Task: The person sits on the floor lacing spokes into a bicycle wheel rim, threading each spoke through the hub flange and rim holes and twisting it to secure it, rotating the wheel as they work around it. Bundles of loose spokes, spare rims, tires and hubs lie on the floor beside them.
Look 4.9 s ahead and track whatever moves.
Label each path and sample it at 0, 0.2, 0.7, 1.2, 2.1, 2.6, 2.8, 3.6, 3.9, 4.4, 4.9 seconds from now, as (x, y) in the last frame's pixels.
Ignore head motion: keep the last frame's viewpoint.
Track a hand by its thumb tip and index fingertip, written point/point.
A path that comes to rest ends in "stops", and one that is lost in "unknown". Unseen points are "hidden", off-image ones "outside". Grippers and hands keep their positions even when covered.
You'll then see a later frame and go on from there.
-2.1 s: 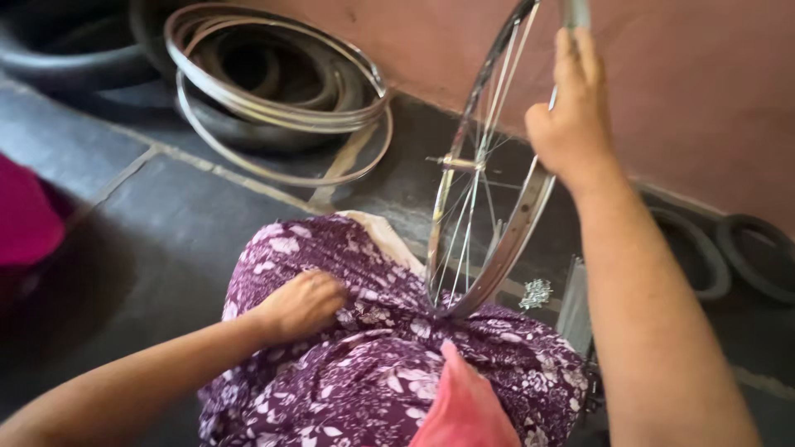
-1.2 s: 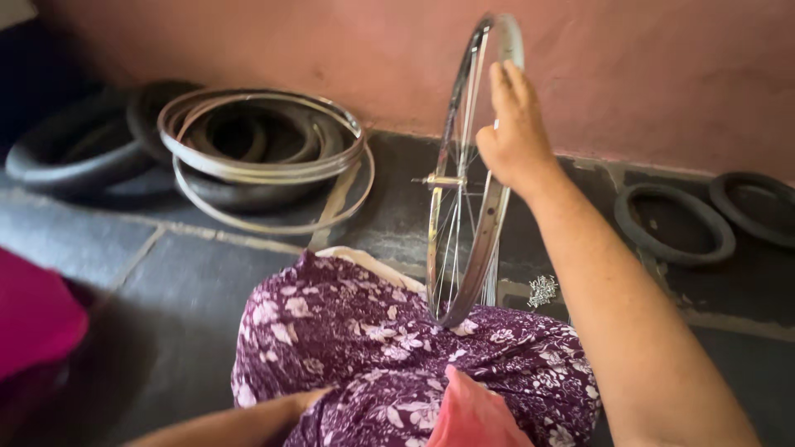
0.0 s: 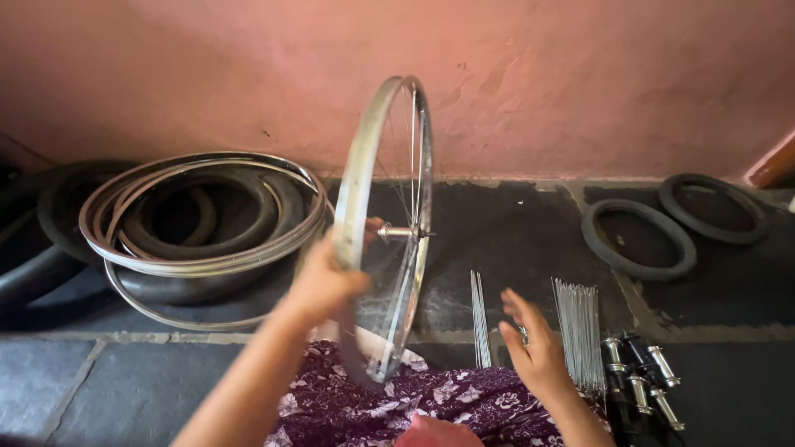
partly laced bicycle wheel: (385, 231) (374, 220) (449, 243) (467, 258) (401, 248) (375, 229) (379, 234) (386, 231) (378, 230) (370, 236) (428, 266)
small bundle of steel spokes: (479, 319) (479, 319) (479, 319) (479, 319) (479, 319) (479, 319) (479, 319) (503, 322) (509, 325) (515, 328) (515, 328)
left hand: (361, 283)/(372, 229) (304, 265)/(329, 212) (470, 325)/(461, 261) (492, 330)/(496, 310) (404, 170)/(394, 148) (359, 153)/(360, 114) (376, 156)/(361, 113) (387, 138)/(366, 104) (371, 133)/(355, 106) (348, 145)/(323, 122) (320, 313)/(314, 287)
right hand: (502, 325)/(510, 290) (518, 364)/(521, 334) (452, 412)/(474, 349) (462, 421)/(487, 367) (382, 431)/(397, 360) (424, 401)/(420, 381) (413, 373)/(414, 354) (501, 332)/(504, 331) (492, 338)/(498, 317) (408, 354)/(406, 371) (543, 304)/(549, 311)

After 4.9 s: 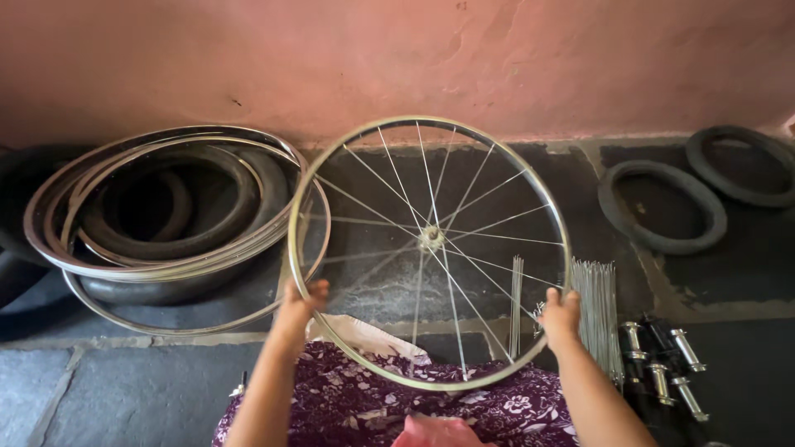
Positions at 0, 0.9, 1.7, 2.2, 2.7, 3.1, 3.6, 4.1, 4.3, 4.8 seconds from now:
partly laced bicycle wheel: (430, 248) (431, 266) (435, 235) (435, 263) (437, 240) (436, 251) (439, 259) (438, 254) (444, 233) (470, 212)
left hand: (320, 303)/(312, 275) (339, 312)/(324, 302) (304, 284)/(322, 293) (320, 297)/(337, 305) (313, 283)/(331, 286) (319, 286)/(334, 289) (324, 295)/(337, 300) (329, 296)/(330, 288) (332, 294)/(333, 284) (376, 334)/(416, 346)
right hand: (549, 281)/(555, 288) (540, 288)/(548, 295) (573, 273)/(562, 279) (551, 279)/(552, 299) (566, 270)/(558, 285) (559, 276)/(555, 297) (548, 282)/(546, 301) (545, 273)/(544, 290) (566, 254)/(567, 269) (545, 189)/(570, 124)

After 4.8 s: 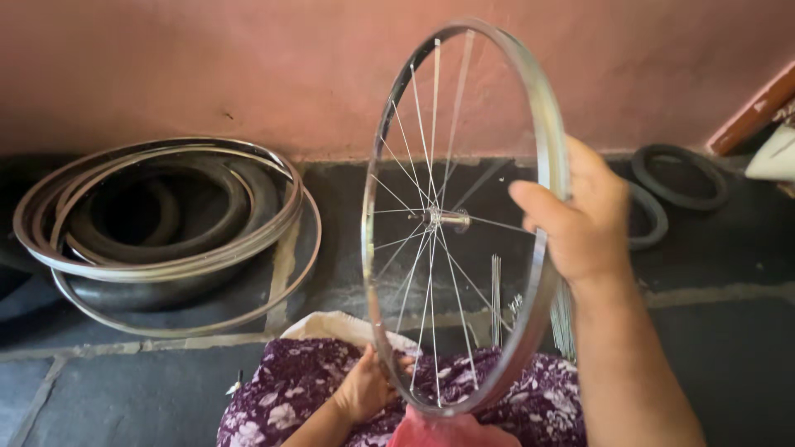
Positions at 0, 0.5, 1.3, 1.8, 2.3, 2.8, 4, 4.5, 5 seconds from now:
partly laced bicycle wheel: (457, 219) (427, 236) (351, 226) (370, 225) (383, 228) (382, 231) (370, 249) (373, 248) (382, 251)
single steel spoke: hidden hidden hidden hidden hidden hidden (433, 252) (425, 260) (307, 259)
left hand: (370, 339)/(408, 349) (397, 344)/(443, 370) (335, 114)/(310, 68) (360, 122)/(336, 77) (366, 141)/(353, 91) (368, 144)/(353, 98) (312, 219)/(324, 216) (355, 256)/(357, 256) (262, 260)/(266, 254)
right hand: (521, 191)/(536, 143) (419, 171)/(431, 126) (511, 259)/(513, 250) (503, 318)/(505, 315) (484, 316)/(497, 315) (482, 309)/(490, 308) (401, 258)/(405, 254) (404, 273)/(406, 263) (407, 274)/(421, 244)

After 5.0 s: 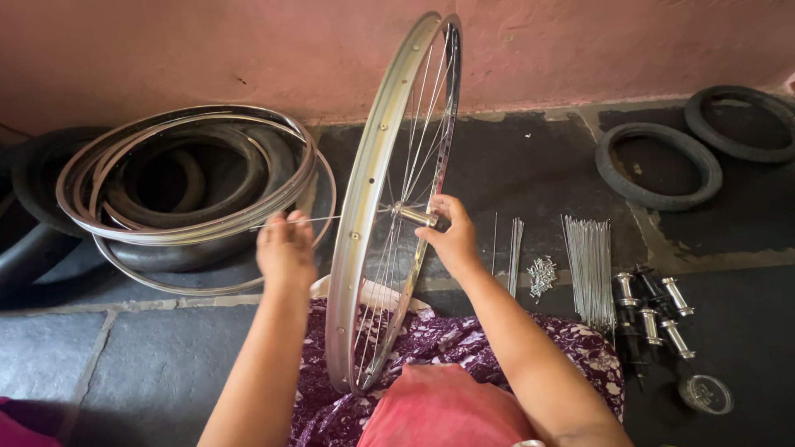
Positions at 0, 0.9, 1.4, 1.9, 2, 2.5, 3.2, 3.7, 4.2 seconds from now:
partly laced bicycle wheel: (393, 209) (383, 207) (376, 206) (373, 207) stops
single steel spoke: (320, 219) (341, 222) (336, 222) (340, 219) (341, 219) (340, 216) (342, 222) (340, 222) (391, 229)
left hand: (276, 220)/(280, 215) (286, 213)/(291, 208) (282, 210)/(287, 205) (282, 204)/(287, 198) (283, 202)/(289, 197) (283, 197)/(289, 191) (279, 204)/(284, 197) (283, 200)/(290, 194) (345, 207)/(353, 212)

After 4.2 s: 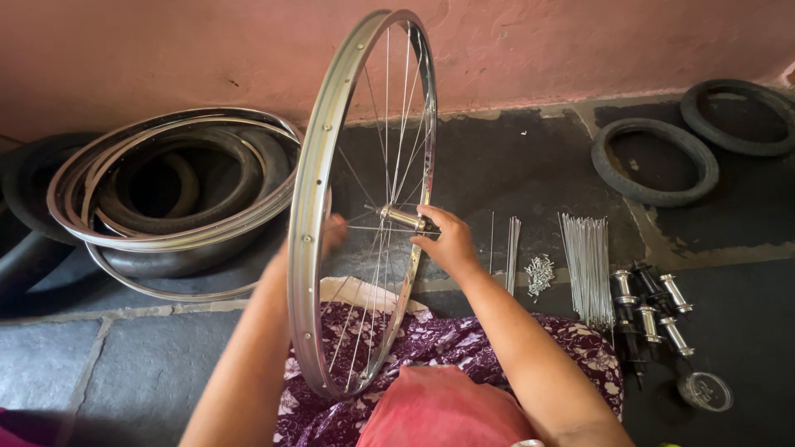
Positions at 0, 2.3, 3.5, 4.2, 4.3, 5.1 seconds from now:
partly laced bicycle wheel: (364, 207) hidden hidden (361, 179) stops
single steel spoke: (388, 230) hidden (472, 263) (460, 240) stops
right hand: (413, 239)/(421, 206) (485, 283)/(493, 279) (543, 323)/(529, 310) (537, 294)/(520, 280) (537, 294)/(520, 281) (530, 291)/(514, 278)

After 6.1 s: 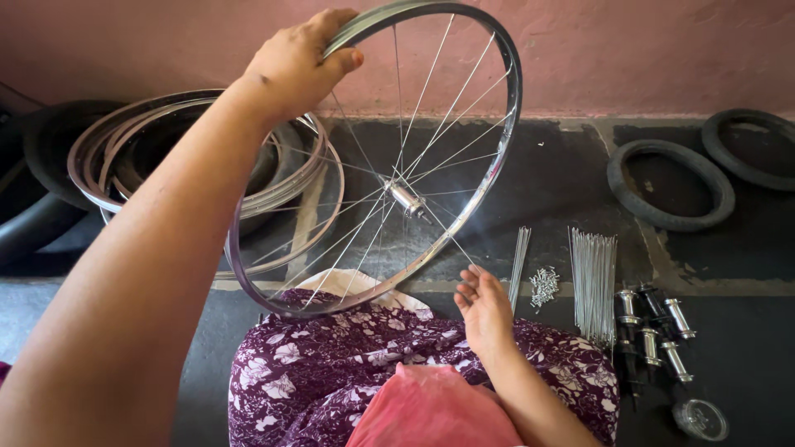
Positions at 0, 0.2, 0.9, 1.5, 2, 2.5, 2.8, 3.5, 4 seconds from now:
partly laced bicycle wheel: (378, 169) (375, 172) (373, 191) (362, 198) (362, 201) (368, 204) (366, 205) (365, 189) (389, 175)
single steel spoke: (437, 221) (413, 186) (364, 183) (360, 185) (352, 154) (376, 129) (385, 141) hidden hidden
left hand: (358, 57)/(350, 13) (367, 55)/(357, 16) (325, 165)/(316, 99) (326, 162)/(334, 162) (321, 121)/(317, 120) (394, 74)/(372, 59) (378, 73)/(390, 78) (311, 122)/(333, 108) (360, 92)/(351, 30)
right hand: (487, 274)/(474, 268) (467, 231)/(457, 231) (406, 211)/(421, 194) (419, 220)/(429, 203) (415, 223)/(426, 207) (403, 223)/(418, 206) (405, 226)/(420, 210) (420, 199)/(416, 200) (438, 216)/(436, 212)

